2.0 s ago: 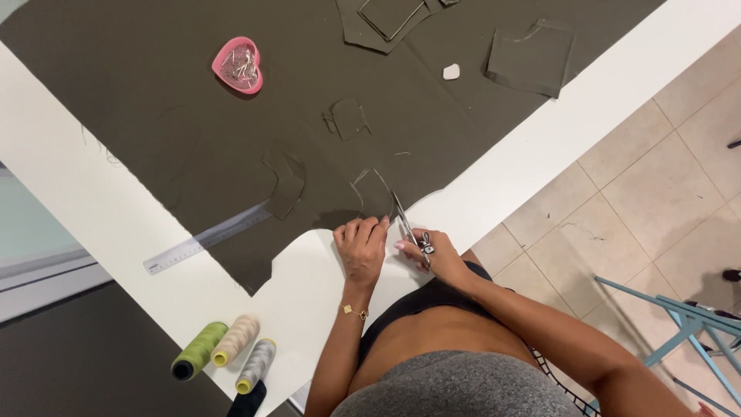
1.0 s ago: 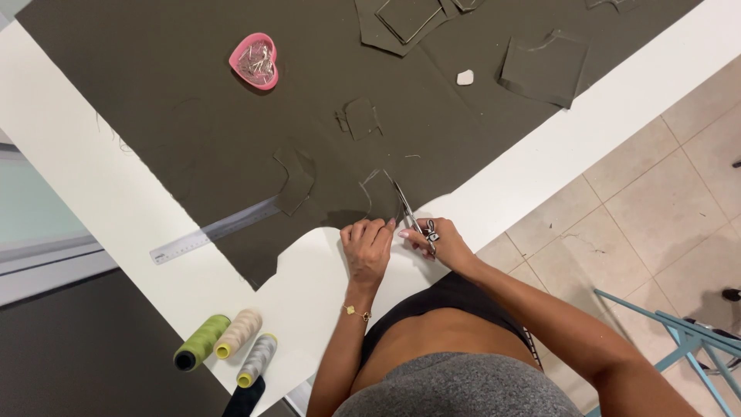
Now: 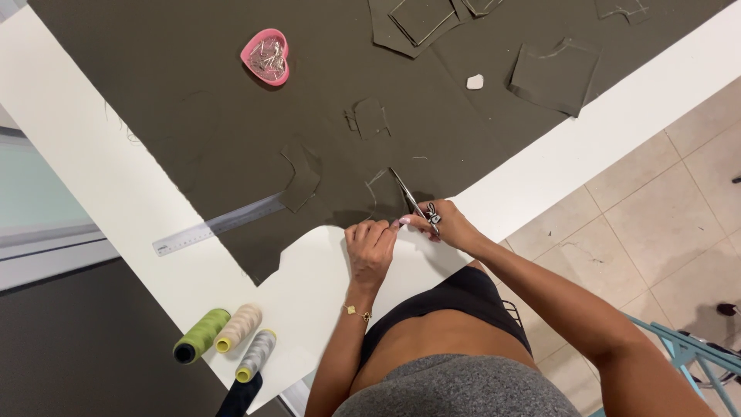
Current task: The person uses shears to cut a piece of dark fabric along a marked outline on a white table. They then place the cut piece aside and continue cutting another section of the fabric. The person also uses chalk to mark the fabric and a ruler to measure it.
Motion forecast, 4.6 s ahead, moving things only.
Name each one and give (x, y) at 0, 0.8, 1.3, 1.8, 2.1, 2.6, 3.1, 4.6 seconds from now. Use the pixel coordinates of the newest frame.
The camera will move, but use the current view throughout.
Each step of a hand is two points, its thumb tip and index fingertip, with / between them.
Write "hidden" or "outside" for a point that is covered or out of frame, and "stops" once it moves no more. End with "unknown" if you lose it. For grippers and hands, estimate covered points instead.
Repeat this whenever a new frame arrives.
metal shears: (416, 203) (417, 193) (415, 157) (405, 149) (398, 155) (394, 159) (388, 166) (361, 179)
left hand: (396, 222)/(394, 233) (394, 223)/(393, 232) (386, 217)/(381, 196) (389, 228)/(380, 210) (388, 230)/(379, 212) (393, 233)/(379, 214) stops
right hand: (404, 221)/(419, 231) (404, 209)/(421, 221) (431, 177)/(442, 167) (429, 160)/(430, 151) (421, 166)/(426, 156) (415, 173)/(424, 160) (406, 179)/(414, 168) (391, 183)/(385, 172)

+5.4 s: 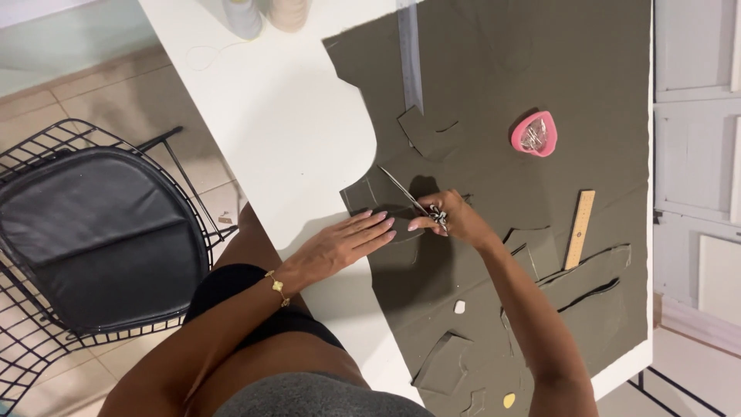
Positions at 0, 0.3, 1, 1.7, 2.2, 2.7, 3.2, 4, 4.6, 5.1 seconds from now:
metal shears: (417, 202) (412, 197) (405, 193) (465, 341) (464, 410) outside outside outside outside outside
curved chalk-outlined dark fabric piece: (382, 206) (382, 206) (382, 206) (421, 262) (483, 283) (499, 294) (499, 299) (496, 312) (499, 327) (494, 342)
left hand: (368, 241)/(394, 234) (367, 242)/(393, 234) (368, 245)/(393, 239) (422, 302)/(406, 294) (512, 329)/(470, 324) (538, 361)/(517, 332) (535, 366)/(512, 346) (525, 374)/(519, 364) (523, 389)/(519, 377) (515, 403)/(516, 404)
right hand: (406, 228)/(428, 228) (401, 222)/(424, 220) (394, 219)/(412, 221) (453, 322)/(464, 315) outside/(433, 386) outside/(443, 394) outside/(440, 399) outside/(440, 411) outside outside

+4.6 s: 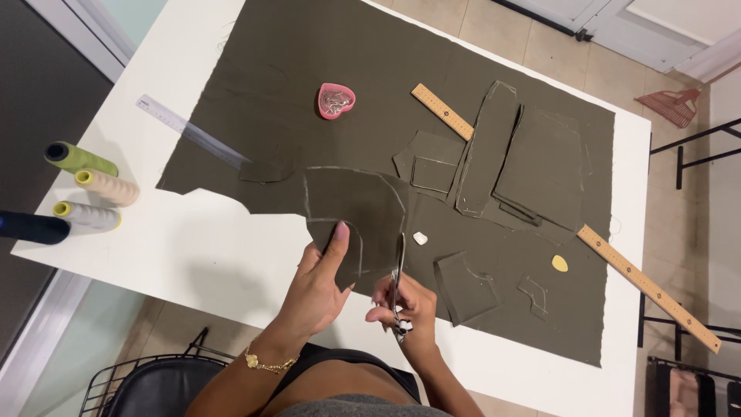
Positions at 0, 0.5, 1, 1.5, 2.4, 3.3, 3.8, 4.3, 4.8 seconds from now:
metal shears: (397, 288) (403, 286) (406, 287) (405, 286) (412, 295) (416, 310) (414, 312) (414, 312) (418, 318)
curved chalk-outlined dark fabric piece: (359, 214) (365, 226) (369, 237) (364, 241) (370, 256) (372, 271) (374, 265) (372, 277) (374, 285)
left hand: (345, 226)/(365, 225) (353, 239)/(376, 241) (357, 248)/(374, 252) (359, 250)/(374, 249) (362, 263)/(378, 259) (364, 276)/(333, 295) (376, 258)/(396, 256) (372, 271)/(343, 290) (371, 278)/(334, 290)
right hand: (365, 312)/(380, 307) (370, 309)/(385, 303) (378, 314)/(392, 304) (374, 310)/(389, 302) (383, 323)/(395, 311) (390, 338)/(403, 325) (389, 340)/(397, 328) (388, 336)/(406, 328) (392, 348)/(407, 330)

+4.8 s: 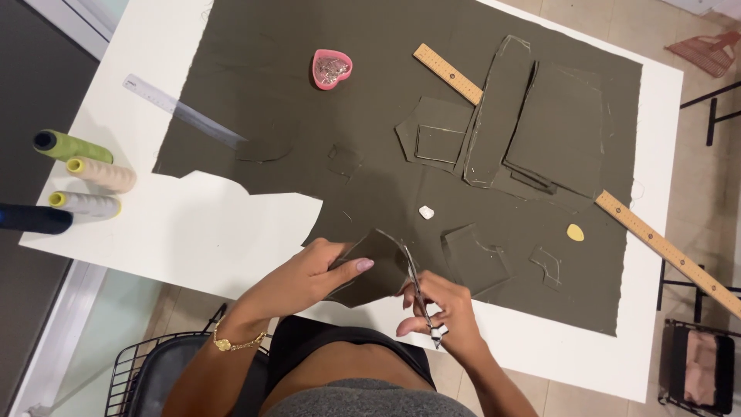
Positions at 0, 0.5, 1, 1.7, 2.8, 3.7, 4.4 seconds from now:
metal shears: (421, 298) (434, 250) (395, 203) (301, 274) (301, 270) (294, 267) (293, 279)
curved chalk-outlined dark fabric piece: (374, 266) (357, 242) (307, 217) (244, 172) (250, 188) (251, 192) (240, 198)
left hand: (370, 261)/(331, 274) (361, 231)/(362, 255) (294, 238)/(316, 231) (222, 172)/(259, 174) (246, 183)/(196, 193) (250, 191)/(204, 204) (247, 198)/(233, 242)
right hand: (395, 330)/(411, 311) (396, 273)/(406, 264) (359, 215)/(375, 208) (267, 306)/(288, 285) (278, 298)/(299, 304) (258, 293)/(283, 291) (257, 294)/(281, 282)

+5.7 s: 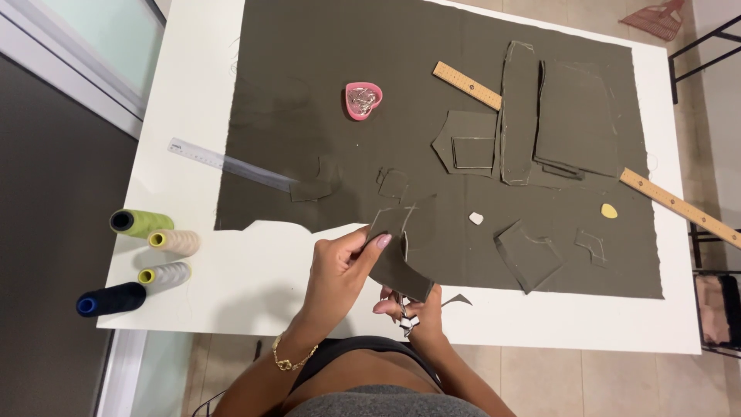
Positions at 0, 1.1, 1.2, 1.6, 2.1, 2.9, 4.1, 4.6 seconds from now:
metal shears: (406, 310) (409, 306) (409, 308) (409, 308) (408, 307) (416, 288) (434, 274) (435, 272)
curved chalk-outlined dark fabric piece: (394, 255) (405, 260) (405, 263) (408, 265) (412, 269) (409, 268) (376, 256) (374, 254)
left hand: (384, 239)/(344, 265) (397, 251)/(364, 278) (396, 252)/(361, 277) (396, 252)/(383, 286) (416, 232)/(422, 241) (413, 235)/(420, 231) (398, 252)/(404, 248) (395, 252)/(403, 249)
right hand: (369, 301)/(390, 305) (383, 296)/(383, 304) (378, 304)/(393, 284) (368, 306)/(393, 311) (367, 307)/(393, 292) (376, 295)/(398, 284) (419, 309)/(432, 278) (423, 304)/(444, 285)

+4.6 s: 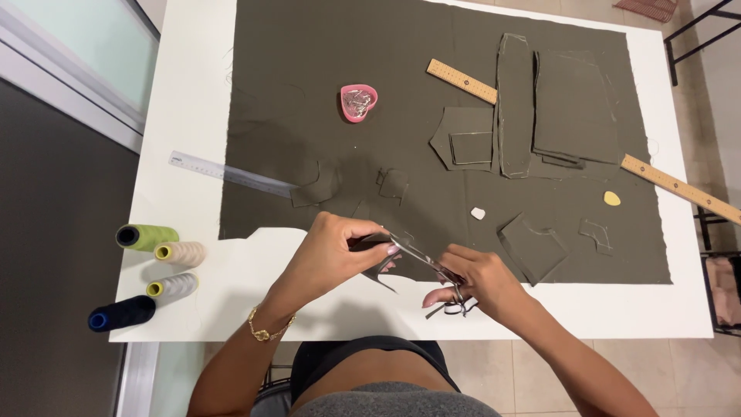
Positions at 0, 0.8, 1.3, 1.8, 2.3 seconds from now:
metal shears: (435, 270) (425, 269) (418, 250) stops
curved chalk-outlined dark fabric piece: (373, 255) (374, 260) (359, 273) (355, 266) (355, 266)
left hand: (393, 252)/(401, 248) (394, 260)/(395, 267) (368, 247)/(370, 233) (505, 226)/(491, 179) (625, 259)/(611, 218)
right hand: (425, 302)/(446, 282) (415, 294)/(435, 279) (417, 277)/(423, 241) (557, 246)/(551, 199) (618, 267)/(622, 229)

